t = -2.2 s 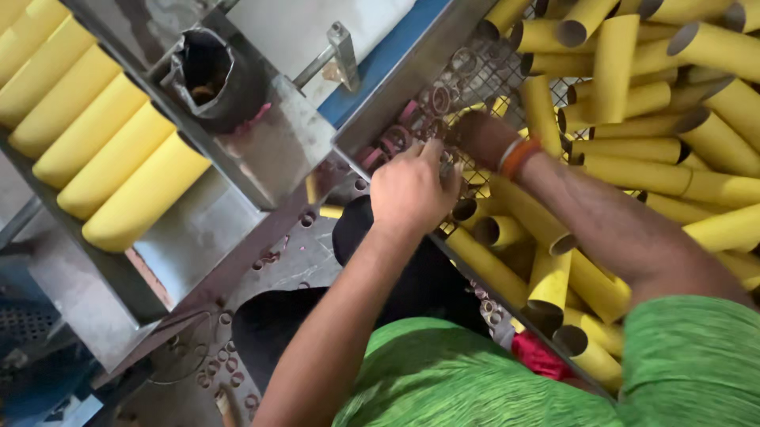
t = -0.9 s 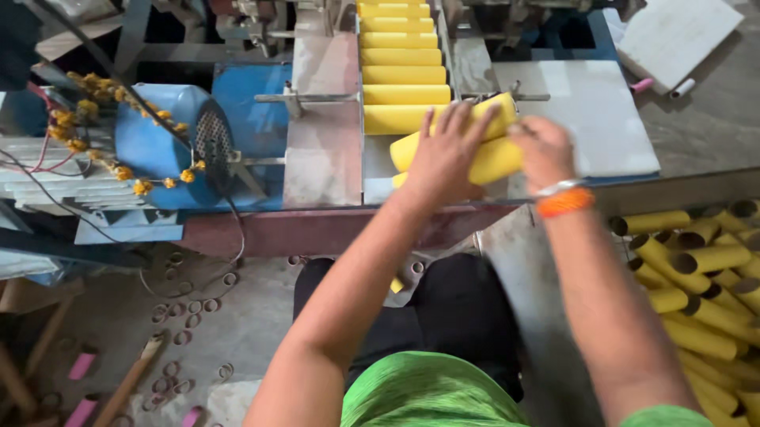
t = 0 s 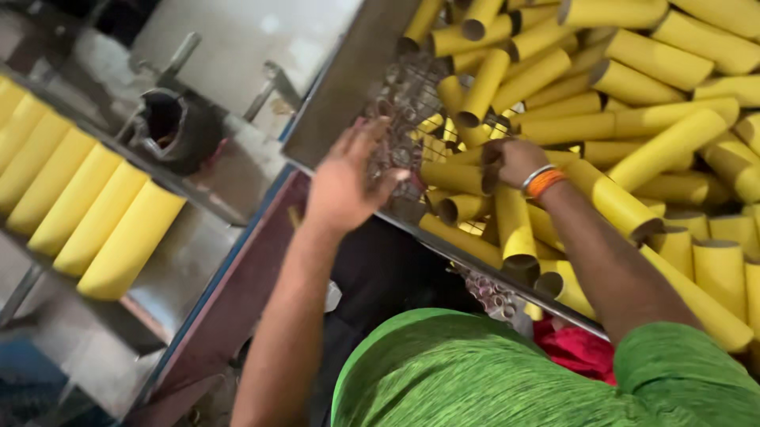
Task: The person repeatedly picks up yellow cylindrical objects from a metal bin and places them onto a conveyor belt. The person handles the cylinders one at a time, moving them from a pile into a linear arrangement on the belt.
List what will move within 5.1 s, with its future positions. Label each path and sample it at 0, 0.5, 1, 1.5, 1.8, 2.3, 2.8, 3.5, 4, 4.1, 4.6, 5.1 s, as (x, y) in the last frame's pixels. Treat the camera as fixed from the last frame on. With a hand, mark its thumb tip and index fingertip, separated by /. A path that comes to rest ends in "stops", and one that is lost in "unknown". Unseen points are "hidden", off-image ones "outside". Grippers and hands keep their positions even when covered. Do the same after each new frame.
yellow cardboard tube: hidden hidden (393, 90) (132, 236) (134, 237) (80, 227) stops
yellow cardboard tube: hidden hidden (400, 142) (160, 259) (163, 252) (108, 247) stops
yellow cardboard tube: hidden hidden hidden hidden hidden hidden hidden (416, 203) (145, 261) (114, 288) (112, 275) (105, 272)
yellow cardboard tube: hidden hidden hidden hidden hidden hidden hidden (478, 216) (224, 252) (133, 211) (81, 152) (97, 142)
left hand: (400, 176)/(380, 122) (416, 173)/(398, 140) (365, 187)/(307, 118) (199, 248)/(127, 227) (194, 264)/(129, 248) (421, 175)/(396, 135) (404, 173)/(384, 146) (407, 196)/(374, 145) (206, 250)/(131, 213) (158, 268)/(98, 239) (192, 262)/(137, 252) (189, 264)/(130, 259)
right hand: (488, 176)/(488, 164) (494, 189)/(490, 174) (460, 88)/(450, 81) (178, 194)/(149, 197) (255, 137)/(236, 122) (467, 197)/(447, 174) (441, 172)/(421, 167) (434, 195)/(419, 170) (206, 164)/(203, 148) (104, 119)/(92, 104) (28, 105)/(14, 93) (46, 103)/(29, 88)

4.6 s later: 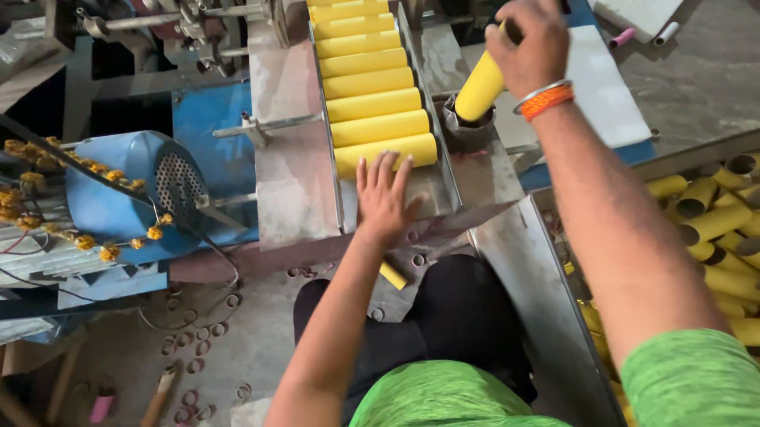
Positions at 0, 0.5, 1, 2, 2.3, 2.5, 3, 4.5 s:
yellow cardboard tube: (385, 154) (386, 149) (380, 97) stops
yellow cardboard tube: (484, 81) (488, 82) (390, 148) (373, 106) stops
yellow cardboard tube: hidden hidden hidden hidden hidden hidden (594, 188) (362, 90)
yellow cardboard tube: hidden hidden hidden hidden hidden hidden (608, 245) (364, 113)
left hand: (423, 194)/(408, 156) (423, 193)/(401, 156) (409, 160)/(406, 124) (603, 286)/(613, 256) (605, 279)/(605, 255) (596, 272)/(598, 249) (590, 291)/(627, 205) (610, 305)/(616, 269)
right hand: (492, 32)/(502, 22) (490, 38)/(501, 25) (425, 128)/(433, 116) (531, 317)/(537, 296) (527, 306)/(527, 298) (539, 309)/(548, 302) (642, 222)/(642, 204) (588, 341)/(615, 326)

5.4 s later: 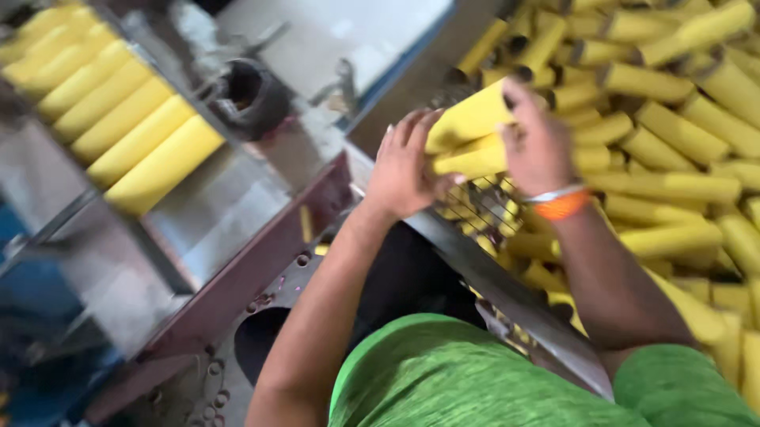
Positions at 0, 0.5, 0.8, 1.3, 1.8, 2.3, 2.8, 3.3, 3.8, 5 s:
yellow cardboard tube: (469, 116) (179, 202) (180, 190) (139, 163) stops
yellow cardboard tube: (475, 158) (194, 230) (202, 212) (161, 190) stops
yellow cardboard tube: hidden hidden hidden hidden hidden (467, 152) (198, 195) (148, 182) stops
yellow cardboard tube: hidden hidden hidden hidden hidden hidden (347, 139) (268, 165) (203, 225) (135, 177)
left hand: (464, 178)/(439, 110) (255, 209)/(190, 154) (239, 220)/(184, 171) (456, 181)/(441, 139) (455, 174)/(436, 148) (445, 188)/(433, 120) (234, 204)/(188, 164) (280, 202)/(225, 156) (231, 236)/(193, 200) (418, 154)/(405, 143)
right hand: (505, 128)/(511, 92) (221, 161)/(212, 153) (325, 100)/(325, 91) (507, 177)/(530, 151) (491, 147)/(527, 133) (508, 154)/(500, 152) (414, 18)/(364, 52) (285, 83)/(261, 102) (449, 99)/(446, 102) (439, 203)/(436, 176)

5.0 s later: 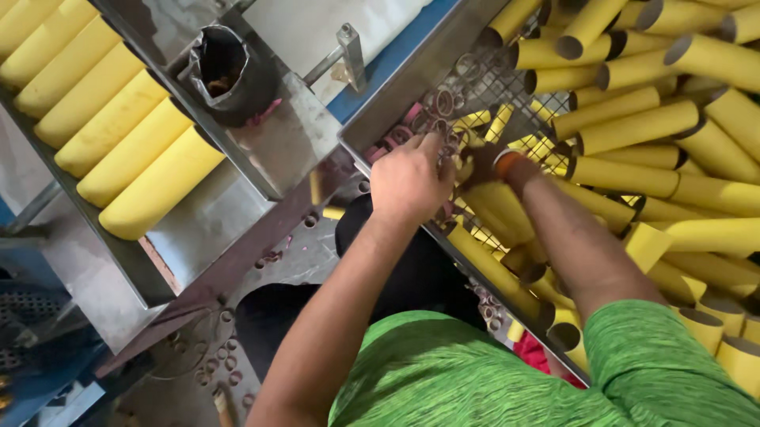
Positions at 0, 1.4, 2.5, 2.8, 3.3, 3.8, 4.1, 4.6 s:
yellow cardboard tube: hidden (195, 203) (90, 135) stops
yellow cardboard tube: hidden (275, 179) (128, 181) stops
yellow cardboard tube: hidden hidden hidden hidden hidden (408, 80) (178, 163) (163, 184)
yellow cardboard tube: hidden hidden hidden hidden hidden (439, 146) (206, 205) (189, 209)
left hand: (452, 162)/(438, 146) (199, 216)/(156, 187) (440, 219)/(439, 183) (466, 214)/(456, 181) (455, 212)/(445, 191) (342, 259)/(267, 194) (252, 216)/(181, 176) (223, 230)/(159, 195)
right hand: (465, 193)/(465, 159) (231, 198)/(227, 151) (508, 193)/(515, 171) (495, 201)/(490, 186) (467, 237)/(450, 233) (484, 85)/(490, 51) (209, 142)/(185, 111) (354, 121)/(354, 102)

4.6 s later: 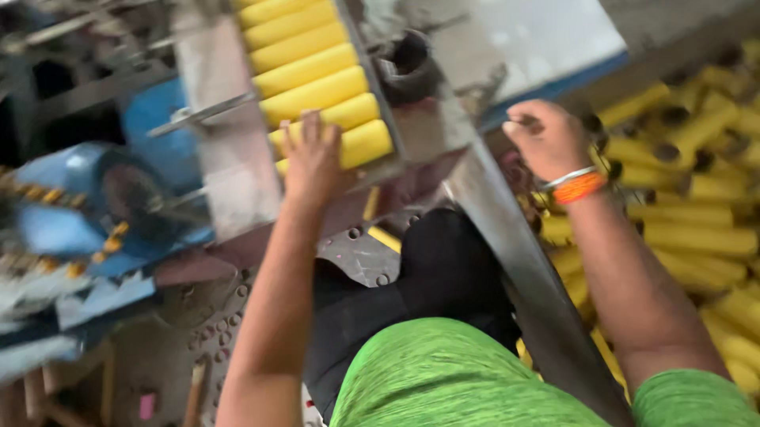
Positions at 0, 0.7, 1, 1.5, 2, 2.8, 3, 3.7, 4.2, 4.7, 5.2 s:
yellow cardboard tube: (327, 123) (306, 75) stops
yellow cardboard tube: (340, 149) (314, 113) stops
yellow cardboard tube: hidden hidden hidden (587, 196) (352, 137) (305, 103) stops
yellow cardboard tube: hidden hidden hidden (573, 246) (488, 157) (333, 169) (323, 164) (306, 119) stops
yellow cardboard tube: hidden hidden hidden hidden hidden hidden hidden hidden hidden (562, 146) (324, 146)
yellow cardboard tube: hidden hidden hidden hidden hidden hidden hidden hidden hidden (550, 190) (446, 136)
left hand: (363, 175)/(337, 125) (580, 207)/(567, 183) (576, 203)/(559, 188) (591, 220)/(593, 163) (370, 161)/(363, 108) (355, 184)/(352, 136) (363, 180)/(359, 133) (567, 202)/(559, 182) (555, 201)/(543, 188) (520, 212)/(554, 155) (331, 165)/(318, 125)
right hand: (511, 128)/(515, 116) (566, 227)/(594, 206) (565, 233)/(576, 231) (598, 211)/(594, 201) (546, 107)/(557, 89) (540, 132)/(550, 114) (586, 181)/(595, 170) (559, 197)/(589, 214) (588, 208)/(586, 204) (630, 187)/(623, 175) (502, 137)/(522, 93)

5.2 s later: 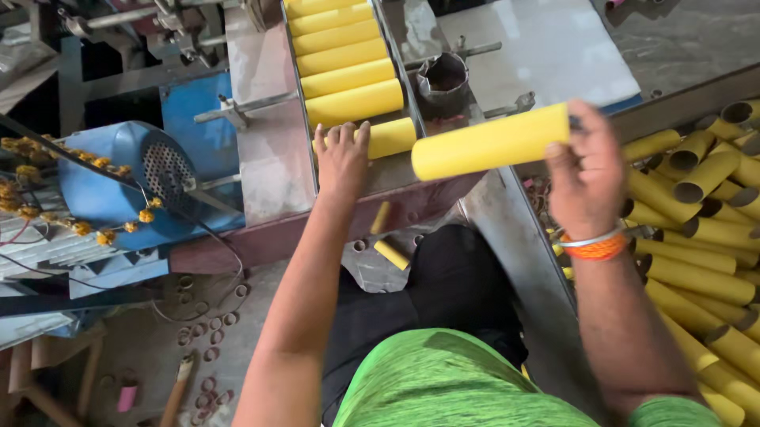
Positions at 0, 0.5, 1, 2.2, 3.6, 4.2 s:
yellow cardboard tube: (368, 140) (357, 97) stops
yellow cardboard tube: (493, 141) (377, 161) (346, 114) stops
yellow cardboard tube: hidden hidden hidden hidden (377, 157) (342, 109)
left hand: (370, 160)/(366, 119) (390, 182)/(390, 135) (480, 186)/(487, 147) (561, 249)/(563, 238) (398, 175)/(403, 125) (491, 211)/(508, 175)
right hand: (550, 146)/(574, 109) (493, 160)/(499, 135) (617, 261)/(623, 250) (561, 318)/(564, 309) (516, 151)/(526, 134) (568, 271)/(582, 261)

